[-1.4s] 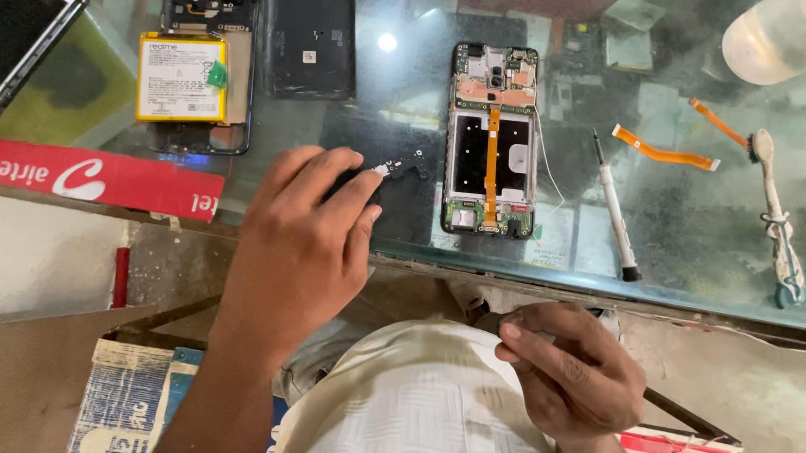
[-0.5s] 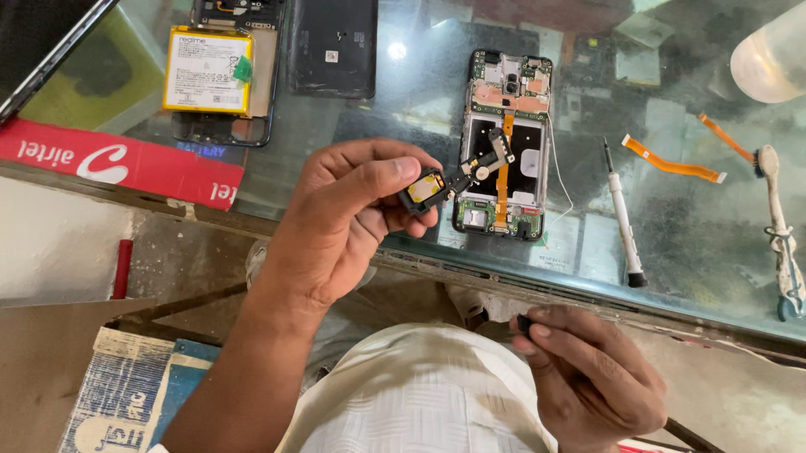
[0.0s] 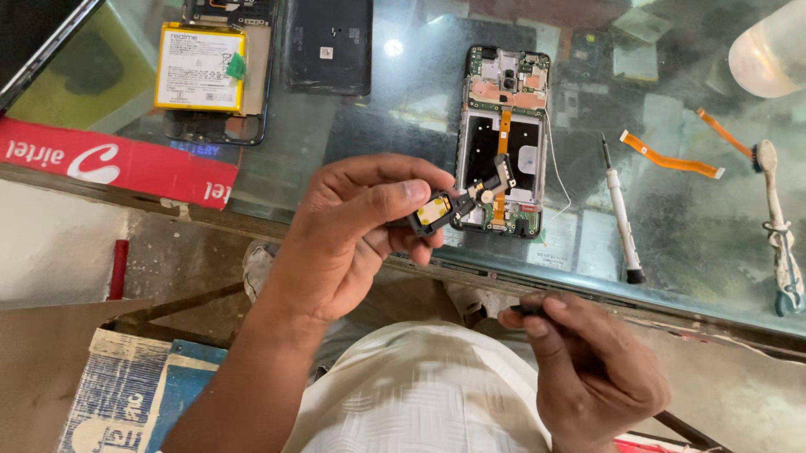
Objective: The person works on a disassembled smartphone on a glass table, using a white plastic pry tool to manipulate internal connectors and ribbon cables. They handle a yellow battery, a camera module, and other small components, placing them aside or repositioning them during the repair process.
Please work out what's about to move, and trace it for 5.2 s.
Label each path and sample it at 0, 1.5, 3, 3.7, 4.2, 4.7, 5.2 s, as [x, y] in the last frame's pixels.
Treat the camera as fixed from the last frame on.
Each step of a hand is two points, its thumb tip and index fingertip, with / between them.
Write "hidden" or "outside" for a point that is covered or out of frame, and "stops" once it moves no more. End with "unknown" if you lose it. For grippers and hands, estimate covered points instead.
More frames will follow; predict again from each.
black phone speaker module: [458, 201] [472, 205] [407, 150] stops
small dark cover piece: [530, 305] [467, 236] hidden hidden [401, 158] stops
left hand: [414, 188]/[440, 184] [437, 246]/[447, 211] [387, 176]/[385, 147] [373, 126]/[365, 119] [344, 138]/[335, 133] [358, 139]/[350, 133] [364, 143]/[353, 144]
right hand: [536, 311]/[555, 299] [471, 251]/[479, 251] [527, 274]/[534, 274] [575, 314]/[583, 309] [661, 272]/[684, 271] [605, 224]/[631, 205] [593, 218]/[627, 201]

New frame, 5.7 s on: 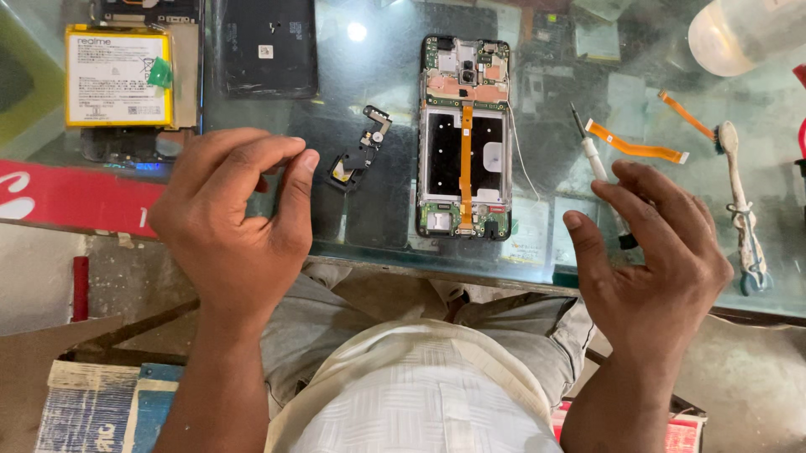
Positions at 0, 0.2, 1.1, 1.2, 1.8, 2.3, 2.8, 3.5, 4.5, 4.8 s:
white screwdriver with black cap: [597, 166] [597, 166] [597, 166] [597, 166] [597, 166] [597, 166] [606, 183] [624, 150] [682, 226] [679, 227]
left hand: [311, 149]/[298, 150] [311, 149]/[295, 153] [287, 180]/[286, 165] [288, 179]/[285, 167] [358, 184]/[350, 182] [447, 243]/[452, 233] [459, 259]/[438, 246] [455, 256]/[446, 236] [520, 272]/[512, 268] [533, 263]/[530, 254]
right hand: [570, 210]/[602, 190] [569, 208]/[604, 188] [565, 214]/[597, 188] [566, 216]/[599, 188] [577, 217]/[608, 199] [514, 253]/[521, 233] [618, 237]/[636, 221] [685, 211]/[731, 201] [743, 192]/[719, 189] [736, 194]/[712, 191]

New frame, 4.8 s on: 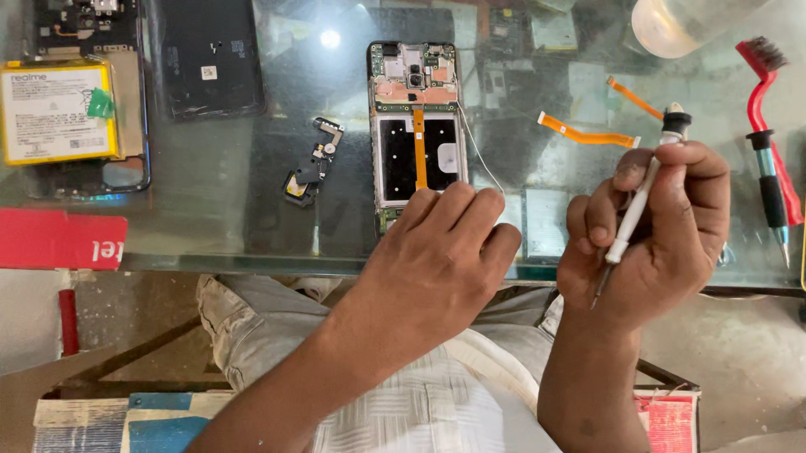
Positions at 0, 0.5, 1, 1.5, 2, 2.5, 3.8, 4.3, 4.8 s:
white screwdriver with black cap: [636, 206] [640, 204] [627, 202] [554, 168] [535, 170] stops
thin white antenna cable: [476, 148] [483, 146] [503, 153] [477, 178] [466, 193] stops
left hand: [492, 256]/[488, 247] [481, 255]/[473, 252] [479, 252]/[492, 237] [432, 258]/[449, 240] [427, 257]/[443, 241] [416, 248]/[430, 232] [375, 219]/[389, 191] [435, 250]/[428, 214] [411, 229]/[416, 213]
right hand: [689, 168]/[663, 167] [691, 166]/[668, 165] [665, 165]/[645, 164] [500, 199]/[502, 174] [477, 205]/[478, 181] stops

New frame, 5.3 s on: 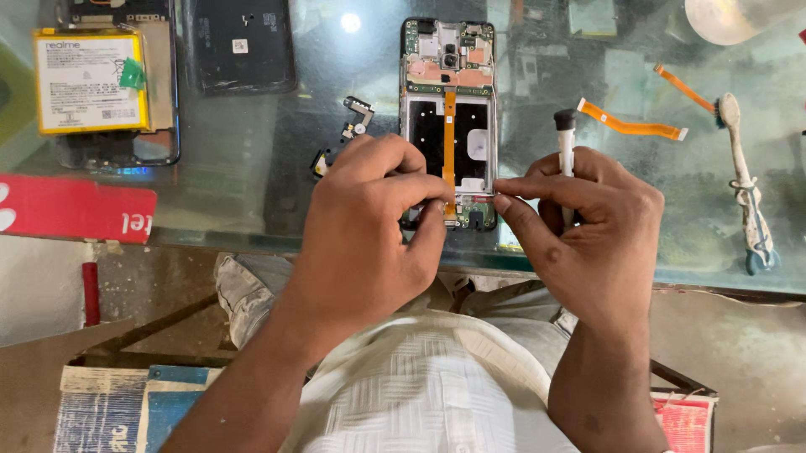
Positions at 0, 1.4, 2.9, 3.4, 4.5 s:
white screwdriver with black cap: [565, 161] [564, 158] [597, 151] [629, 213] [580, 217]
left hand: [437, 209]/[442, 194] [432, 197]/[426, 189] [401, 183]/[415, 180] [428, 225]/[442, 212] [423, 238]/[423, 214]
right hand: [503, 202]/[506, 177] [500, 196]/[503, 171] [545, 177]/[546, 162] [638, 207]/[677, 177] [571, 199]/[633, 194]

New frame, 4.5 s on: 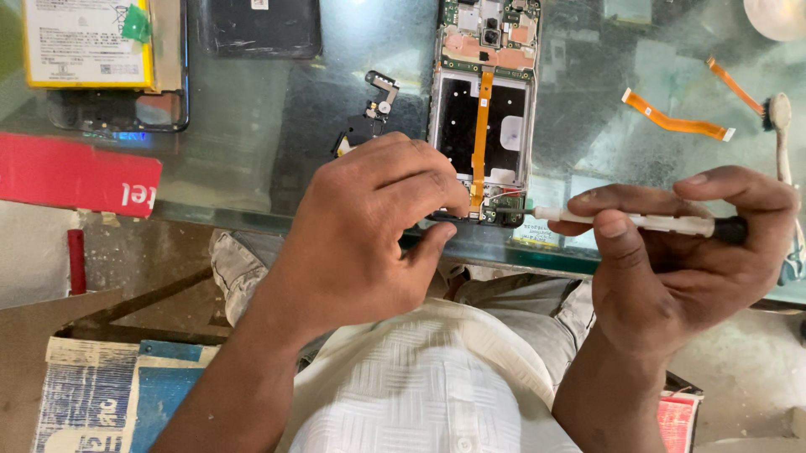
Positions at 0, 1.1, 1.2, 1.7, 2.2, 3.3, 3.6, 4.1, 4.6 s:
left hand: [452, 230]/[458, 205] [453, 232]/[463, 214] [454, 232]/[464, 215] [451, 232]/[464, 208] [455, 235]/[465, 199] [464, 231]/[455, 211] [462, 226]/[468, 199] [459, 219]/[476, 193] [457, 223]/[476, 191]
right hand: [617, 200]/[685, 199] [606, 189]/[671, 198] [607, 190]/[669, 199] [610, 189]/[674, 201] [610, 186]/[674, 200] [603, 197]/[677, 201] [595, 218]/[704, 218] [588, 207]/[682, 218] [588, 207]/[686, 214]

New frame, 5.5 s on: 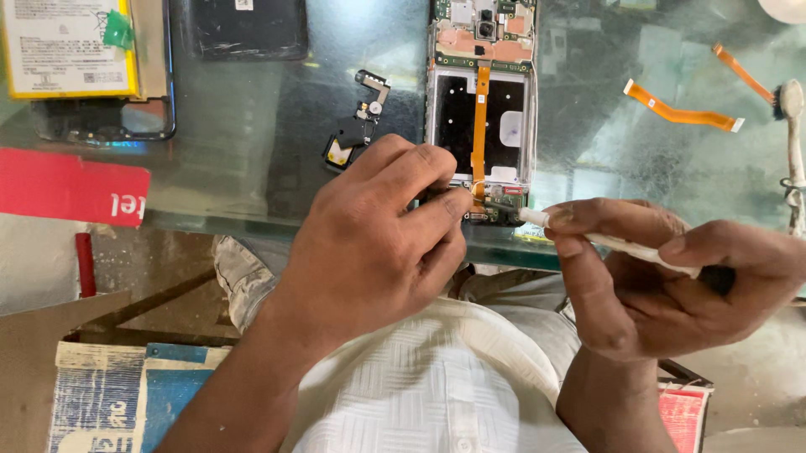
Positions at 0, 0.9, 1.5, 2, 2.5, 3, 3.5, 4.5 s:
white screwdriver with black cap: [607, 240] [625, 222] [631, 222] [630, 224] [628, 221] [622, 218] [626, 223] [620, 219]
left hand: [459, 227]/[463, 198] [449, 218]/[457, 203] stops
right hand: [584, 219]/[688, 230] [598, 205]/[695, 218] [608, 210]/[694, 213] [609, 214]/[704, 209] [606, 211]/[689, 214] [603, 207]/[683, 210] [603, 214]/[685, 218] [597, 210]/[687, 214]

